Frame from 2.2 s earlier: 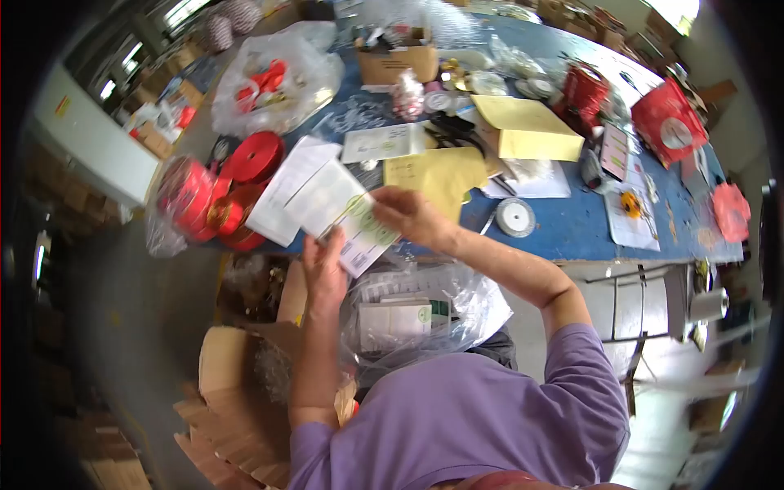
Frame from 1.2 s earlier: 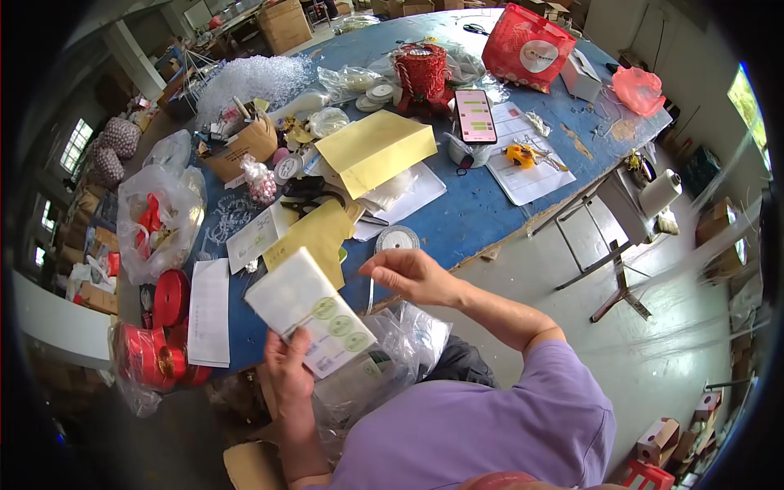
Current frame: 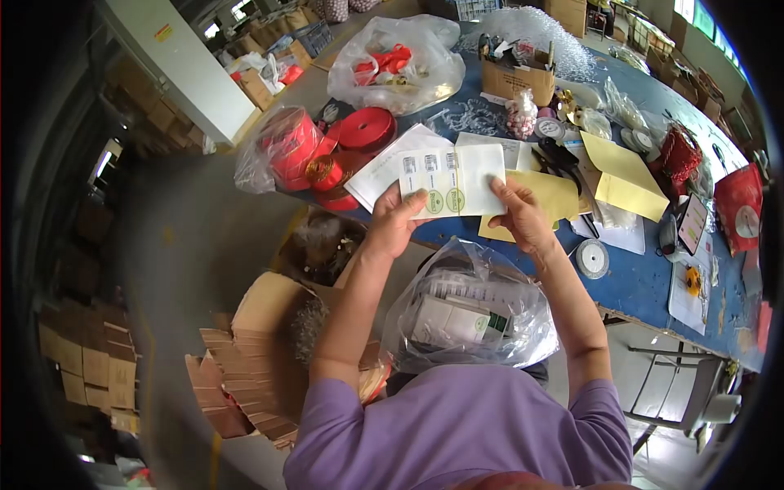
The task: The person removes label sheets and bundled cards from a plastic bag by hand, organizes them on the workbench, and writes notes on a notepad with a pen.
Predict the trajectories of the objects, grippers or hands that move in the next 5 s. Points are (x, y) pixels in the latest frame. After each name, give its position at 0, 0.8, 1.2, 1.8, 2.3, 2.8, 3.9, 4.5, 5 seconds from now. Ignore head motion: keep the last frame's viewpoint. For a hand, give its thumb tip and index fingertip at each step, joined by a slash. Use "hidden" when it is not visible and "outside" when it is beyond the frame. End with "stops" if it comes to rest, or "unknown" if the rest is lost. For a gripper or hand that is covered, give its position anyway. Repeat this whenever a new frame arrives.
label bundle with green ovals and rubber band: (452, 181) (427, 175) (410, 196) (444, 248) (467, 228) (396, 204) (394, 219) (426, 208) (426, 211)
left hand: (424, 192)/(429, 174) (442, 201)/(443, 187) (353, 193)/(408, 164) (416, 208)/(452, 213) (437, 247)/(452, 228) (380, 218)/(384, 203) (376, 231)/(378, 217) (411, 213)/(411, 212) (391, 248)/(375, 237)
right hand: (495, 183)/(484, 181) (458, 201)/(453, 192) (460, 237)/(436, 226) (472, 221)/(470, 212) (501, 221)/(491, 218) (494, 260)/(482, 251) (472, 173)/(465, 170) (513, 163)/(508, 155) (479, 173)/(475, 169)

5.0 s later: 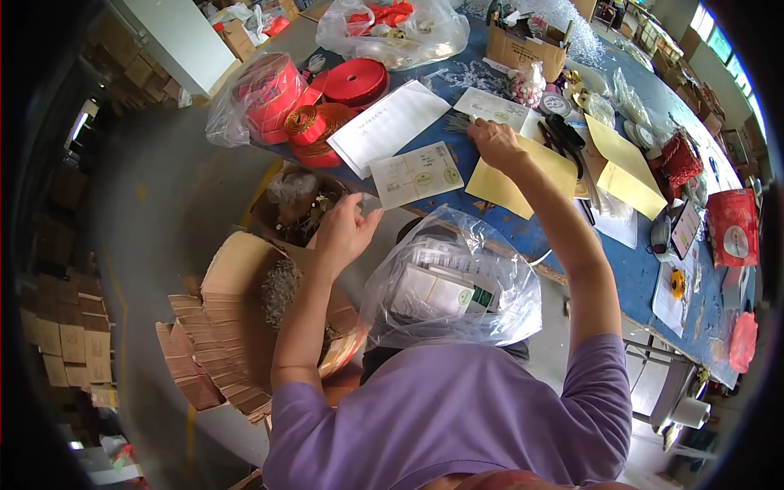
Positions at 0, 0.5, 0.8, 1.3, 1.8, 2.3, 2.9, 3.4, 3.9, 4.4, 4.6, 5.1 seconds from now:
small shiny metal bell: (474, 128) (474, 128) (474, 126) (474, 123) (473, 121) (471, 123) (489, 104) (414, 146) (356, 261) (354, 257) stops
left hand: (378, 213)/(360, 200) (370, 236)/(353, 221) (372, 238)/(355, 221) (376, 245)/(361, 231) (372, 246)/(355, 231) (377, 244)/(362, 229) (368, 276)/(355, 260) (356, 254)/(347, 233) (355, 265)/(352, 256) (361, 226)/(354, 220) (369, 207)/(349, 192) (433, 340)/(429, 328)
right hand: (478, 140)/(474, 135) (487, 130)/(487, 125) (480, 139)/(476, 136) (485, 123)/(484, 123) (482, 122)/(473, 114) (479, 124)/(471, 117) (496, 100)/(495, 98) (426, 143)/(424, 140) (368, 271)/(356, 236) (467, 278)/(455, 263) (498, 274)/(489, 263) (448, 293)/(448, 278)

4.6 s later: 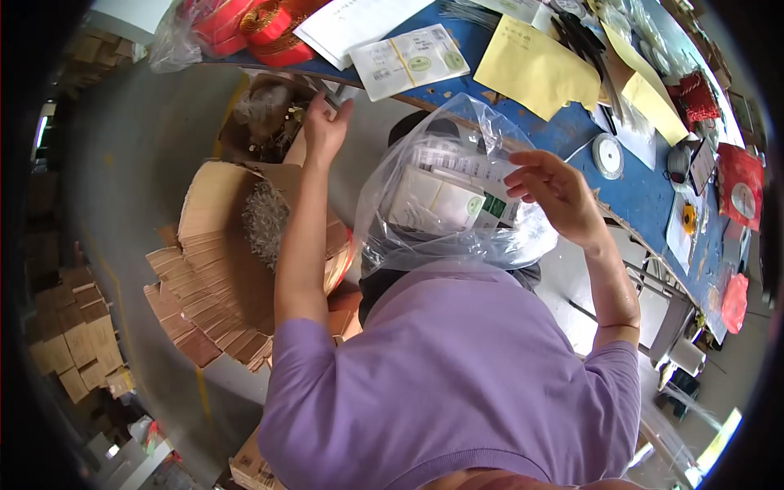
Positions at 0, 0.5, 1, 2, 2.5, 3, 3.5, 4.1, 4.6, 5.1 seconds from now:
label bundle with green ovals and rubber band: (436, 202) (428, 203) (433, 210) (428, 142) (464, 224) (485, 69) outside (451, 3) stops
label bundle with dark green rectangles: (492, 206) (492, 206) (492, 206) (492, 206) (492, 206) (492, 206) (492, 206) (460, 198) (452, 200) (446, 210)
clear plastic bag: (451, 190) (456, 193) (465, 197) (460, 201) (460, 201) (460, 201) (460, 201) (460, 201) (453, 204) (455, 207)
left hand: (351, 104)/(325, 90) (443, 257)/(437, 243) (420, 239)/(406, 237) (398, 178)/(414, 139) (457, 209)/(482, 181) (454, 89)/(454, 65) outside (477, 96)/(476, 85) (432, 237)/(418, 232) (416, 166)/(401, 185)
right hand: (526, 177)/(512, 163) (454, 199)/(453, 181) (447, 229)/(452, 205) (502, 167)/(528, 121) (489, 208)/(467, 178) (545, 65)/(532, 53) (566, 137)/(544, 126) (496, 212)/(493, 211) (458, 202)/(464, 180) (467, 223)/(470, 203)

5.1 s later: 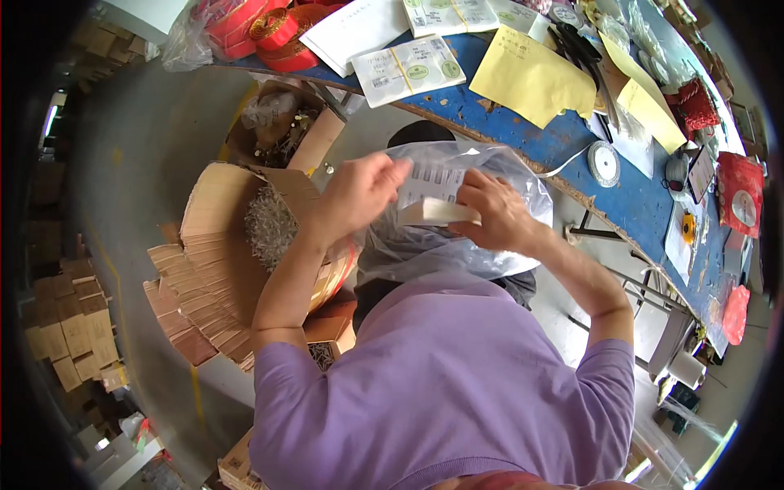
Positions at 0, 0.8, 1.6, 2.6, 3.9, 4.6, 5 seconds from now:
label bundle with dark green rectangles: (439, 213) (409, 139) (464, 96) outside hidden hidden hidden
large bundle of barcode label sheets: (437, 180) (437, 180) (437, 180) (437, 180) (446, 198) (438, 231) (518, 164)
clear plastic bag: (451, 214) (443, 206) (443, 206) (443, 206) (450, 211) (452, 221) (437, 207)
left hand: (408, 167)/(394, 187) (405, 151)/(418, 116) (427, 134)/(416, 92) outside (416, 237)/(407, 228) (419, 168)/(418, 160) (428, 152)/(404, 153)
right hand: (460, 227)/(462, 207) (488, 161)/(497, 115) (514, 90)/(485, 89) (507, 205)/(494, 196) (449, 196)/(456, 180) (467, 244)/(473, 229) (539, 208)/(543, 184)

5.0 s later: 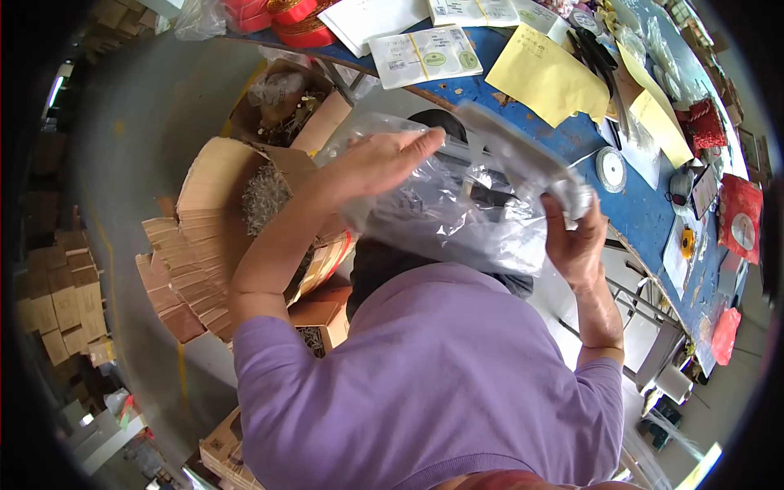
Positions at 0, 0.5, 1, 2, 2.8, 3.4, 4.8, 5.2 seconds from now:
large bundle of barcode label sheets: (529, 159) (647, 182) (631, 146) (532, 98) stops
clear plastic bag: (441, 196) (415, 198) (396, 199) (401, 198) (439, 192) (446, 177) (257, 244) (278, 211)
left hand: (442, 136)/(415, 138) (367, 205)/(356, 149) (448, 214)/(459, 181) (472, 219)/(468, 196) (434, 194)/(439, 182) (427, 172)/(434, 154) (252, 210)/(256, 212) (232, 242)/(223, 242)
right hand: (548, 203)/(555, 180) (680, 197)/(672, 164) (676, 168)/(675, 145) (525, 210)/(524, 199) (522, 190)/(506, 189) (559, 192)/(542, 192) (522, 85)/(532, 45) (530, 89)/(537, 57)

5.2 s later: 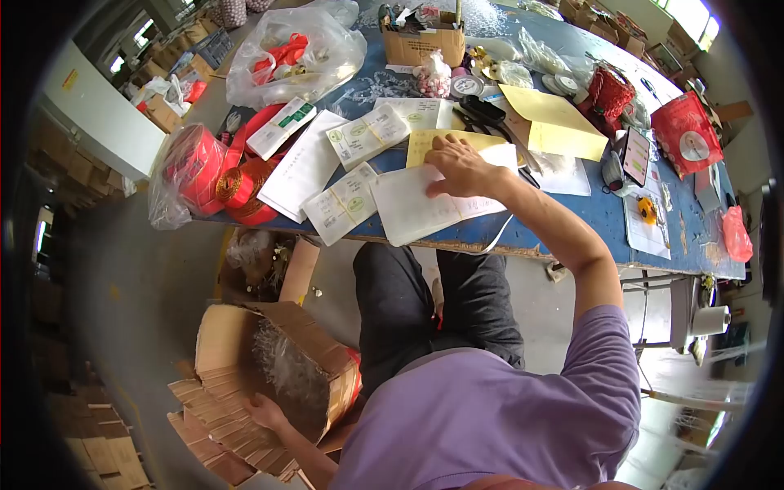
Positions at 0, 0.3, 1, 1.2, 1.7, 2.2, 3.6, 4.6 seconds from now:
large bundle of barcode label sheets: (443, 196) (445, 218) (396, 196) (386, 218) (364, 235) (386, 220) (416, 234) (292, 265)
torn yellow paper sheet: (441, 145) (441, 145) (441, 145) (441, 145) (441, 145) (441, 145) (441, 145) (566, 142)
pen: hidden hidden hidden hidden hidden hidden (449, 79) (652, 113)
left hand: (255, 392)/(248, 393) (283, 338)/(273, 326) (381, 283)/(375, 261) (371, 286)/(367, 268) (346, 284)/(339, 270) (357, 266)/(349, 237) (376, 282)/(368, 260) (271, 336)/(250, 318)
right hand: (434, 194)/(428, 162) (473, 210)/(470, 197) (447, 195)/(436, 189) (423, 213)/(420, 199) (483, 210)/(475, 211) (521, 223)/(508, 223) (440, 86)/(435, 80) (625, 74)/(612, 69)

